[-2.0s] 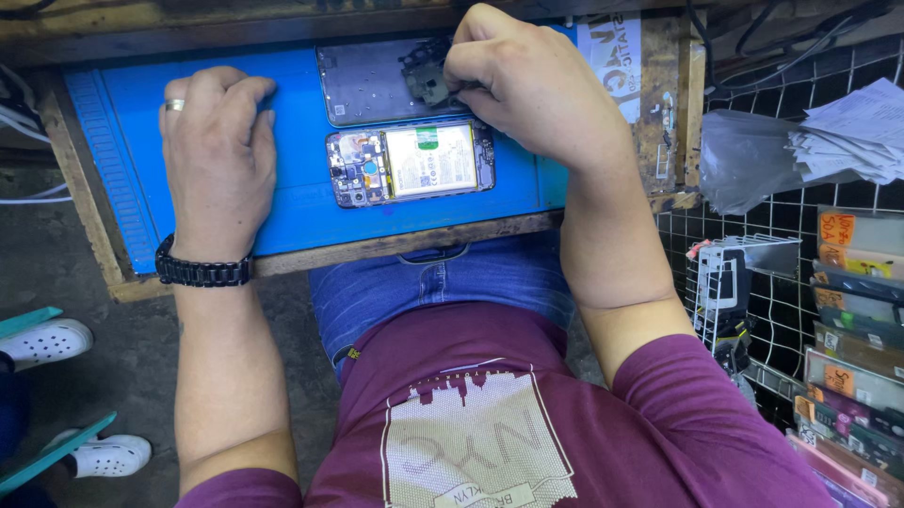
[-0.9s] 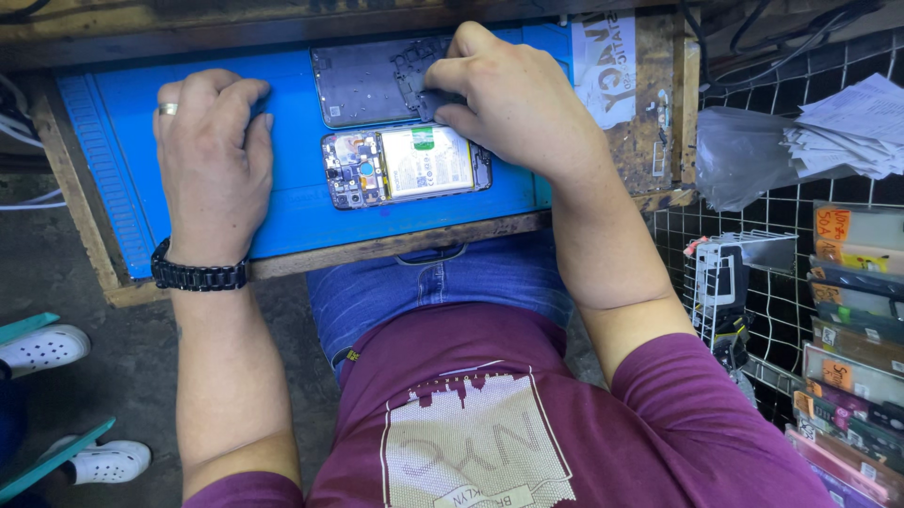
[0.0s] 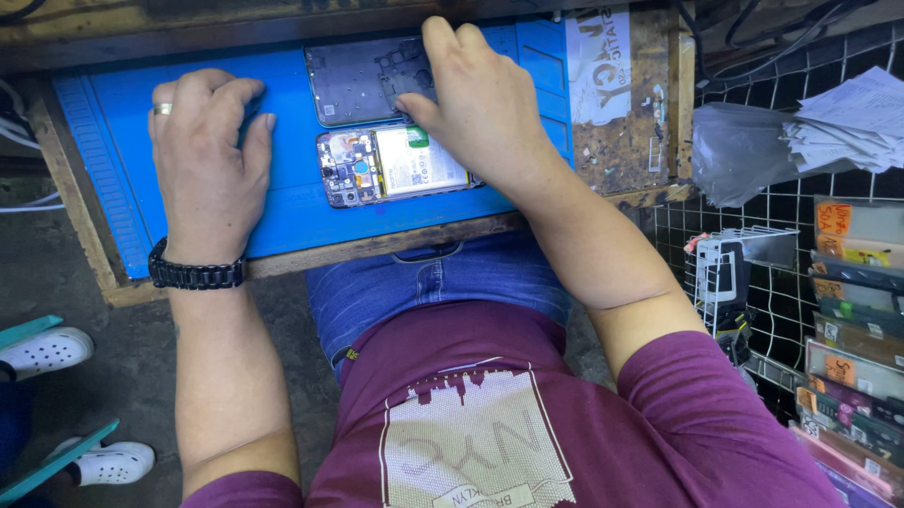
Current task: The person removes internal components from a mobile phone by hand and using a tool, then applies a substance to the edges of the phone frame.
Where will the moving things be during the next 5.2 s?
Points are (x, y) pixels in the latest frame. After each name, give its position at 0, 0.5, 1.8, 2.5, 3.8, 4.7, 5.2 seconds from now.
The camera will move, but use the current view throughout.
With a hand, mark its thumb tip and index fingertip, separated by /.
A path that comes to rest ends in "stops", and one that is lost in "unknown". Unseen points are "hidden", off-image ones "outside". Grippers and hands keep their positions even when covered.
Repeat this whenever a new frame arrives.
black plastic motherboard shield: (404, 78) (396, 92) (390, 78) (401, 86) (386, 70) stops
slim silver screwdriver: hidden hidden (429, 64) (442, 66) (443, 49) (433, 62) hidden
left hand: (264, 125)/(258, 99) (263, 129)/(256, 103) (267, 128)/(259, 100) (267, 128)/(260, 103) (260, 127)/(255, 100) (349, 209)/(328, 146) (348, 204)/(332, 144)
right hand: (406, 104)/(438, 50) (407, 103)/(410, 54) (390, 79)/(410, 43) (413, 86)/(425, 58) (413, 50)/(424, 32) (411, 70)/(397, 51) (498, 129)/(493, 106)

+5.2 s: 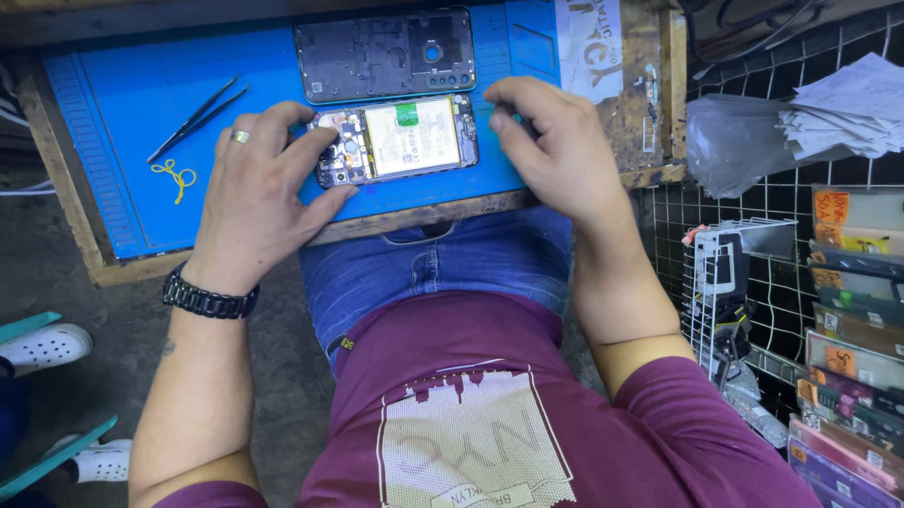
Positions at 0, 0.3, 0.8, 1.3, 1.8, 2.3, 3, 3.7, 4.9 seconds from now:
opened phone frame: (394, 140) (393, 141) (395, 144) (396, 149) (396, 152) (394, 153) (392, 162) (391, 184) (391, 187)
silver phone battery with green tab: (411, 137) (412, 137) (413, 140) (415, 142) (413, 143) (412, 142) (411, 149) (412, 174) (414, 192)
left hand: (345, 193)/(329, 132) (346, 195)/(327, 139) (346, 200)/(329, 140) (347, 203)/(313, 157) (341, 193)/(307, 174) (321, 172)/(302, 166) (333, 193)/(304, 165) (357, 236)/(315, 161) (354, 237)/(331, 179)
right hand: (496, 116)/(491, 92) (477, 139)/(464, 105) (487, 116)/(472, 91) (491, 121)/(481, 98) (492, 139)/(477, 124) (483, 128)/(469, 111) (461, 168)/(453, 134) (448, 171)/(433, 139) (365, 181)/(357, 170)

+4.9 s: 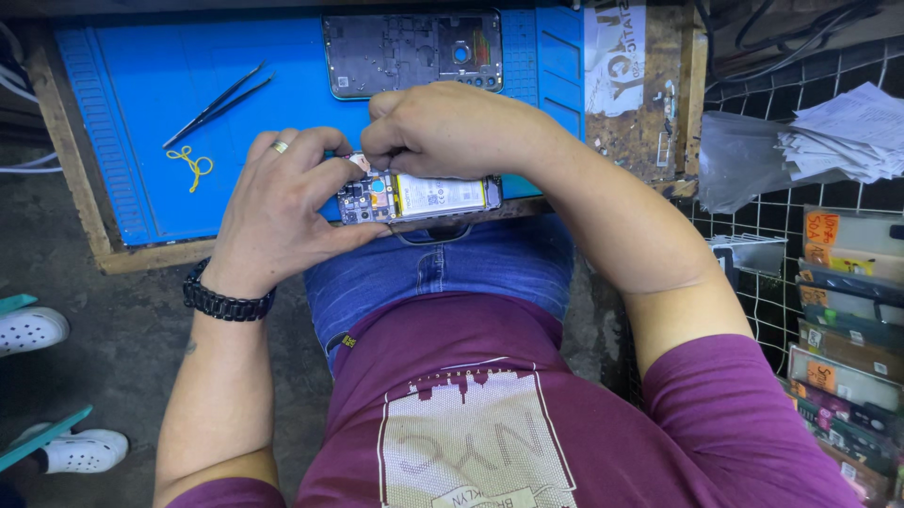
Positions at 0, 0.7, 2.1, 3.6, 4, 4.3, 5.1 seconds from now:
slim silver screwdriver: hidden hidden hidden (479, 57) (492, 65) (506, 38) hidden
right hand: (392, 177)/(383, 165) (410, 170)/(397, 148) (452, 164)/(438, 126) outside outside (485, 63)/outside (508, 101)/(497, 55)

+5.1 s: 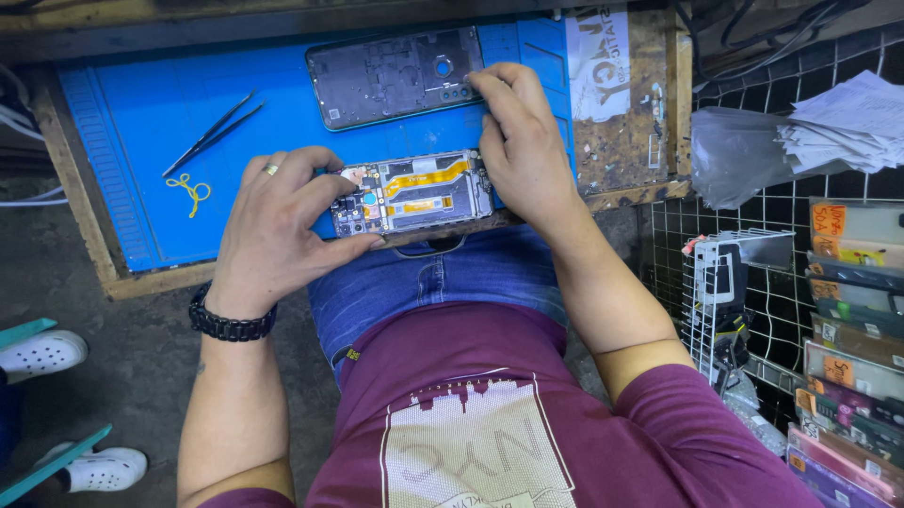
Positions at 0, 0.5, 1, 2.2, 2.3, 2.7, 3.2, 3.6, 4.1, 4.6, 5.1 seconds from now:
left hand: (371, 245)/(347, 187) (371, 245)/(346, 186) (371, 243)/(348, 186) (370, 242)/(347, 184) (370, 240)/(346, 181) (374, 232)/(342, 180) (341, 205)/(339, 174) (337, 201)/(335, 179) (339, 198)/(333, 183) (340, 201)/(335, 183) (342, 216)/(340, 189)
right hand: (491, 117)/(477, 74) (496, 124)/(477, 72) (489, 131)/(468, 91) (475, 148)/(468, 121) (464, 185)/(455, 155) (472, 214)/(458, 165) (468, 202)/(474, 175) (475, 190)/(478, 166) (475, 184)/(476, 167) (464, 189)/(468, 161) (502, 140)/(506, 124)

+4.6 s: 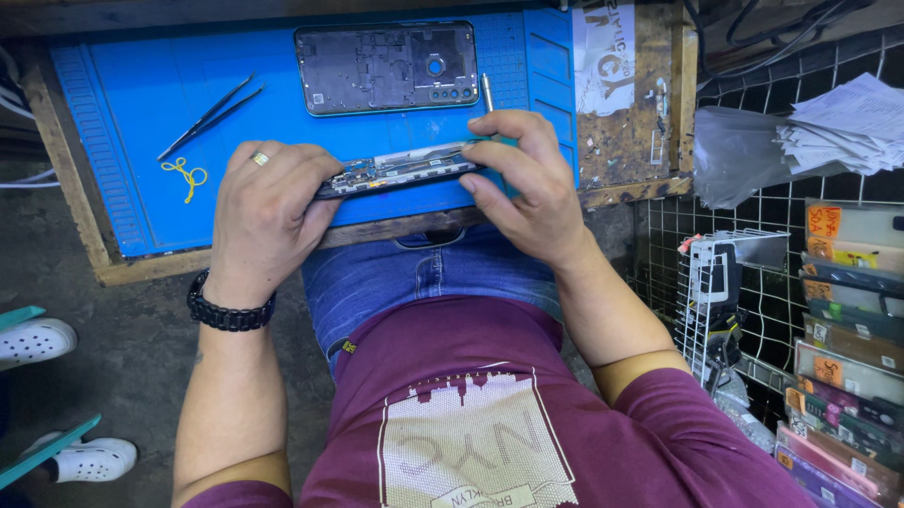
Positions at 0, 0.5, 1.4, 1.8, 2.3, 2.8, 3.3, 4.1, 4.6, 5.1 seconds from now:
opened phone frame: (405, 171) (413, 179) (399, 202) (400, 205) (423, 175) (422, 179) (429, 190) (429, 192) (417, 198) (416, 199)
black curved tweezers: (209, 119) (209, 119) (164, 166) (63, 123) (548, 181) (539, 201) (547, 178) (543, 162) (435, 142) (396, 141)
left hand: (342, 190)/(337, 172) (344, 206)/(342, 178) (336, 221)/(341, 186) (338, 230)/(348, 193) (347, 207)/(361, 168) (340, 217)/(358, 174) (368, 235)/(366, 199) (402, 249)/(372, 197) (395, 255)/(376, 203) (392, 247)/(379, 206)
right hand: (466, 181)/(471, 152) (506, 133)/(510, 116) (173, 161)/(181, 142) (162, 136)/(115, 101) (536, 183)/(570, 168) (523, 204)/(538, 187) (536, 188)/(541, 171) (546, 178)/(538, 167) (438, 223)/(424, 213) (416, 241)/(405, 225)

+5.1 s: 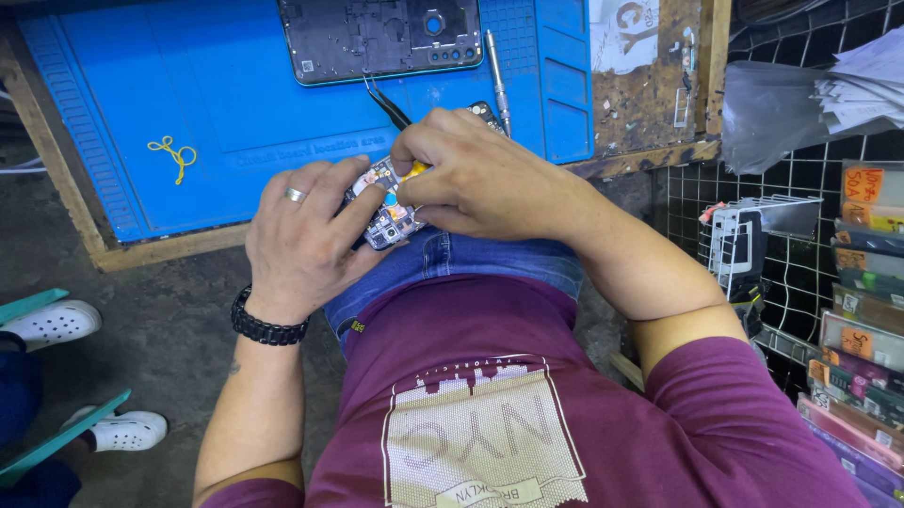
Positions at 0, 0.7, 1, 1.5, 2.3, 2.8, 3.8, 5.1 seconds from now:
black curved tweezers: (395, 114) (384, 116) (387, 116) (464, 127) (569, 97) (581, 132) (573, 134) (574, 117)
left hand: (397, 229)/(382, 186) (389, 227)/(381, 185) (391, 226)/(382, 187) (401, 235)/(374, 181) stops
right hand: (422, 224)/(409, 207) (416, 226)/(408, 202) (418, 226)/(409, 205) (450, 162)/(424, 146) (546, 132)/(555, 94) (570, 151)/(584, 119) (550, 140)/(573, 115) (547, 118)/(565, 95)

